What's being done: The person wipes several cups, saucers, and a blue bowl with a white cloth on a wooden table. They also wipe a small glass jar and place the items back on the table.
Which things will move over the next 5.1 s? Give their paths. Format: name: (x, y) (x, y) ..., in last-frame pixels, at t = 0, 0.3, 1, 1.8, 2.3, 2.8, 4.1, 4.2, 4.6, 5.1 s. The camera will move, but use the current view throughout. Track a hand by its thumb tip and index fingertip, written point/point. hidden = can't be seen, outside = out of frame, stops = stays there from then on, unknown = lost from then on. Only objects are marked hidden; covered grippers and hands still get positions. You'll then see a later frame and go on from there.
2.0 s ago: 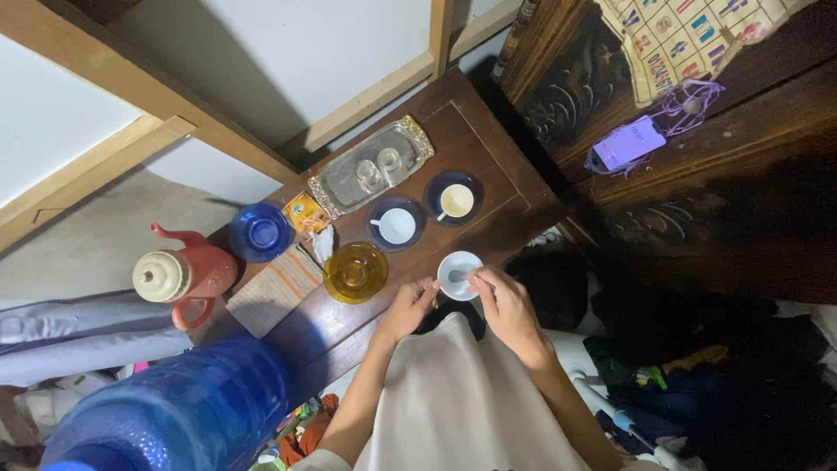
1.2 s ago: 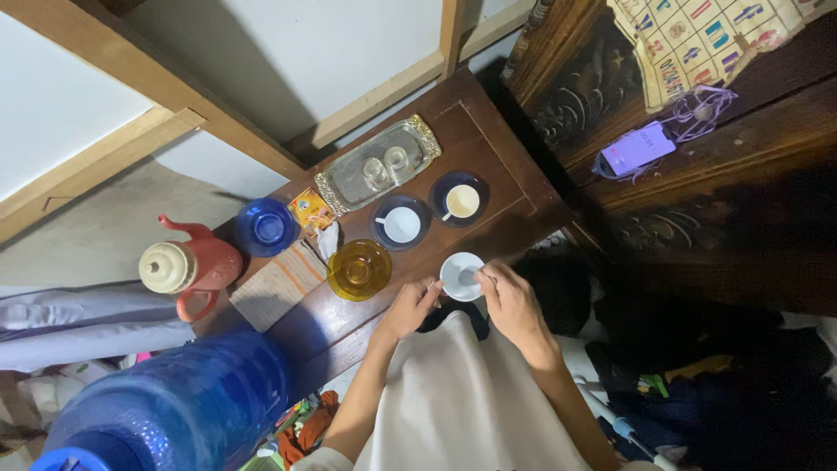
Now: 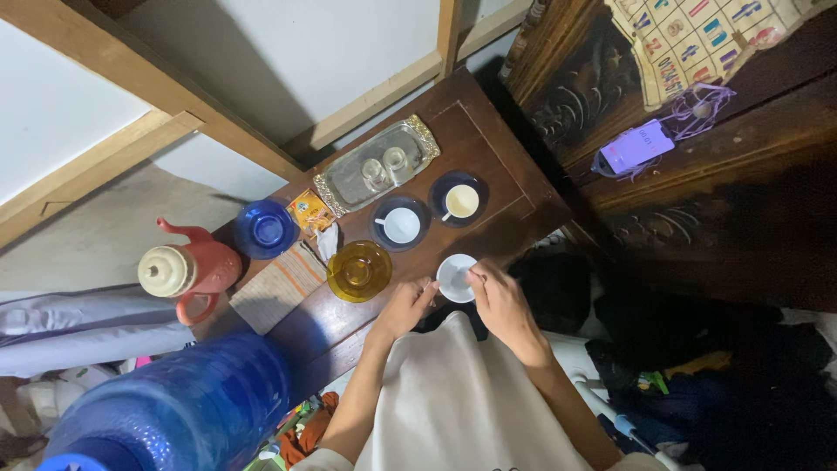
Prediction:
white cup: (459, 277) (458, 278) (450, 273) (452, 270) (442, 265) (446, 272) (474, 282) (477, 281) (483, 278) (514, 274)
metal spoon: (466, 277) (462, 279) (458, 274) (453, 271) (445, 272) (453, 271) (484, 275) (487, 274) (498, 280) (533, 276)
left hand: (438, 284)/(430, 302) (440, 284)/(427, 301) (431, 281)/(422, 296) (431, 278)/(425, 295) (420, 274)/(417, 293) (424, 280)/(420, 296) (455, 292)/(448, 306) (458, 292)/(452, 306) (465, 288)/(458, 307) (495, 281)/(481, 296)
right hand: (470, 274)/(470, 272) (471, 276)/(469, 274) (470, 272)/(464, 270) (467, 276)/(464, 272) (457, 280)/(453, 281) (461, 275)/(458, 277) (489, 274)/(491, 277) (490, 271)/(495, 276) (501, 280)/(505, 283) (538, 274)/(540, 280)

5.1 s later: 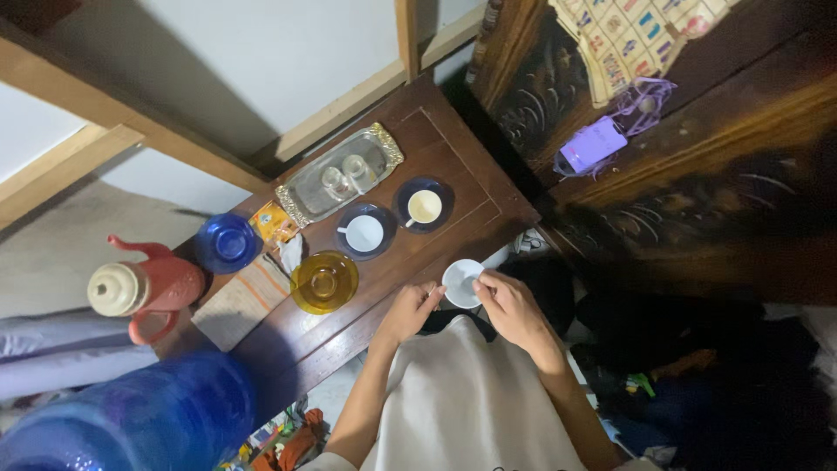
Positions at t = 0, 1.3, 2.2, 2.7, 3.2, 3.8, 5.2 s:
white cup: (464, 283) (470, 282) (467, 277) (471, 282) (470, 280) (471, 280) (378, 299)
metal spoon: (473, 284) (478, 276) (478, 271) (478, 277) (484, 275) (482, 276) (371, 300)
left hand: (444, 290)/(434, 305) (450, 288)/(436, 305) (447, 285)/(435, 302) (451, 287)/(437, 299) (451, 284)/(436, 297) (452, 284)/(437, 296) (358, 304)/(354, 313)
right hand: (477, 282)/(481, 288) (483, 271)/(487, 278) (484, 264)/(489, 276) (491, 265)/(490, 275) (490, 267)/(491, 274) (487, 267)/(491, 276) (371, 297)/(377, 298)

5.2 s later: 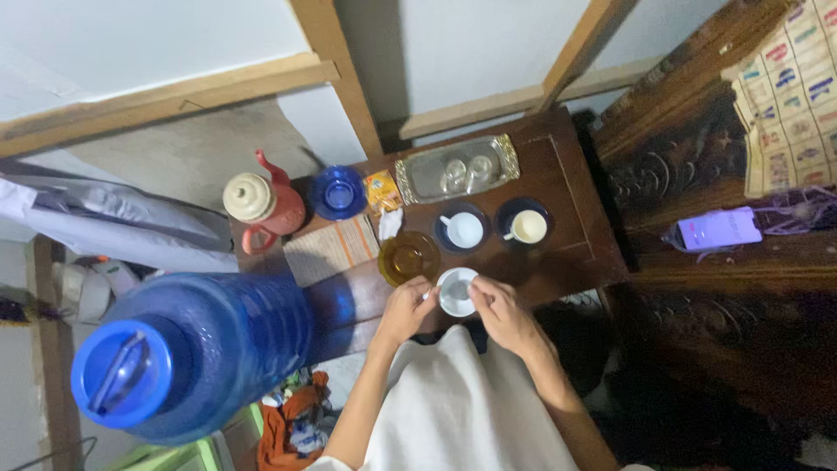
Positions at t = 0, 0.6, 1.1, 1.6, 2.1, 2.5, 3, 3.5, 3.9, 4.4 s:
white cup: (458, 292) (403, 285) (411, 294) (419, 298) (421, 304) (416, 303) (409, 299) (396, 296) (387, 293) (393, 290)
metal spoon: (467, 290) (405, 278) (409, 287) (421, 297) (426, 295) (421, 298) (412, 294) (399, 291) (389, 287) (392, 288)
left hand: (440, 291)/(429, 298) (385, 284)/(379, 289) (394, 290)/(385, 296) (401, 294)/(393, 299) (403, 299)/(393, 306) (400, 298)/(388, 304) (392, 296)/(382, 299) (378, 295)/(370, 302) (369, 294)/(362, 303) (372, 290)/(362, 303)
right hand: (470, 287)/(471, 290) (406, 281)/(411, 286) (412, 290)/(412, 288) (427, 294)/(431, 301) (426, 295)/(429, 297) (416, 303)/(423, 302) (411, 296)/(417, 301) (405, 281)/(409, 292) (390, 289)/(398, 293) (401, 285)/(405, 297)

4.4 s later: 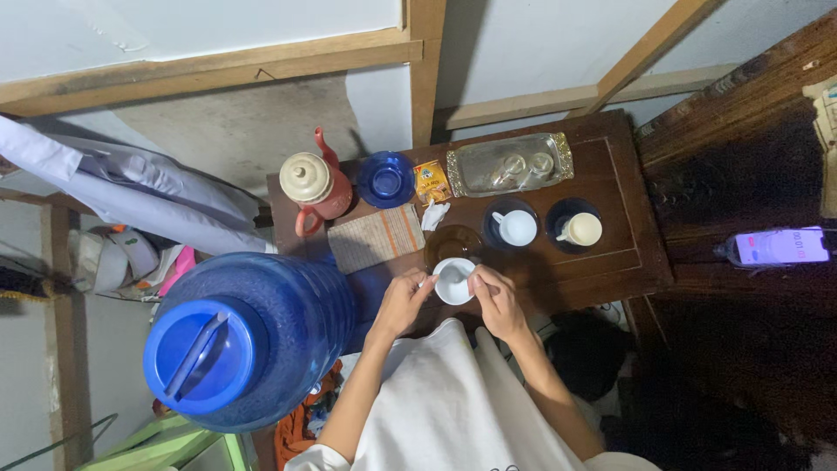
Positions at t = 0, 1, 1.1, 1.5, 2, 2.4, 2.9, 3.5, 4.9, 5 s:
white cup: (455, 280) (457, 277) (457, 278) (448, 277) (444, 273) (441, 271) (442, 271) (448, 272) (536, 270) (518, 263)
metal spoon: (464, 277) (472, 276) (470, 283) (464, 279) (459, 282) (454, 270) (457, 275) (460, 270) (596, 276) (606, 272)
left hand: (435, 279)/(421, 291) (436, 277)/(428, 290) (436, 276)/(427, 290) (429, 277)/(422, 293) (422, 273)/(415, 288) (421, 273)/(416, 286) (421, 272)/(413, 287) (427, 273)/(421, 287) (517, 273)/(507, 286) (499, 268)/(497, 286)
right hand: (476, 275)/(475, 288) (476, 280)/(476, 288) (475, 280)/(476, 292) (470, 277)/(472, 287) (466, 280)/(463, 286) (466, 278)/(458, 277) (464, 277)/(460, 275) (466, 274)/(462, 270) (614, 274)/(601, 274) (632, 269)/(616, 270)

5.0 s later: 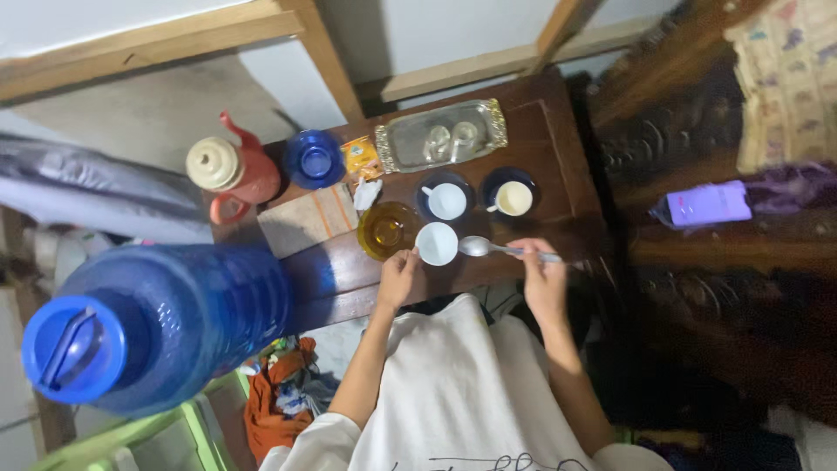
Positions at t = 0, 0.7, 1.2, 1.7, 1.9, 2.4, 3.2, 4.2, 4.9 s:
white cup: (437, 243) (394, 235) (391, 231) (391, 234) (390, 234) stops
metal spoon: (505, 250) (499, 240) (524, 242) (489, 251) (478, 254) (430, 178) (412, 165) stops
left hand: (416, 249)/(417, 267) (380, 244)/(391, 259) (378, 240)/(386, 256) (378, 244)/(385, 257) (377, 245)/(377, 253) (362, 253)/(354, 253) (365, 247)/(369, 246) (382, 260)/(381, 259) (391, 266)/(387, 259)
right hand: (528, 246)/(515, 247) (538, 230)/(507, 234) (567, 235)/(538, 232) (525, 245)/(508, 247) (512, 242)/(499, 245) (441, 178)/(439, 176) (392, 163)/(390, 167) (516, 221)/(506, 220) (486, 233)/(476, 234)

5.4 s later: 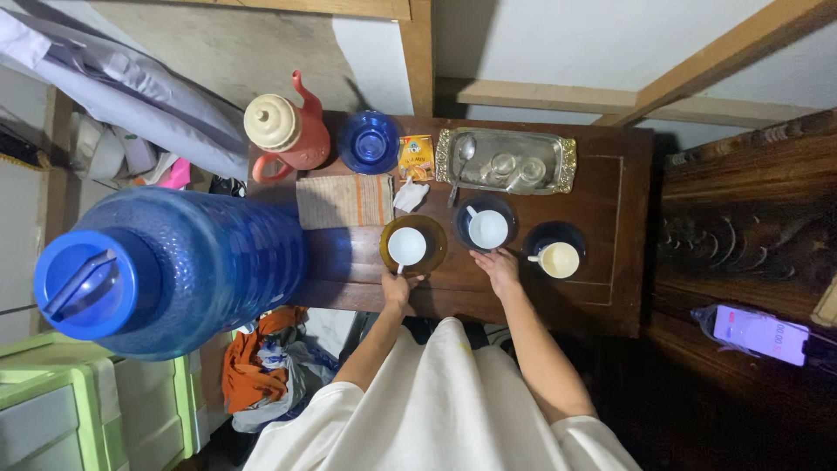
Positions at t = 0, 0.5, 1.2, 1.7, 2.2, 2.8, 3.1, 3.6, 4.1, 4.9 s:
white cup: (407, 246) (409, 232) stops
blue glass saucer: (369, 143) (369, 143) (369, 143) (369, 143) (369, 143) (369, 143) (365, 137) (367, 135) (367, 166) (349, 209)
crumpled white cloth: (411, 196) (411, 196) (411, 196) (411, 196) (411, 196) (411, 196) (411, 196) (411, 196) (411, 190) (411, 178)
left hand: (403, 271)/(397, 257) (401, 256)/(397, 242) (408, 257)/(408, 258) (383, 285)/(372, 269) (357, 239)/(335, 210) (368, 200)/(353, 165) (361, 193)/(348, 161) (350, 184)/(328, 162) (342, 173)/(341, 165) (328, 224)/(316, 213)
right hand: (491, 243)/(484, 239) (492, 240)/(480, 239) (554, 277)/(548, 275) (509, 279)/(499, 289) (421, 224)/(424, 208) (377, 143)/(392, 155) (382, 143)/(391, 155) (384, 143)/(387, 152) (394, 171)/(397, 184) (401, 168)/(403, 160)

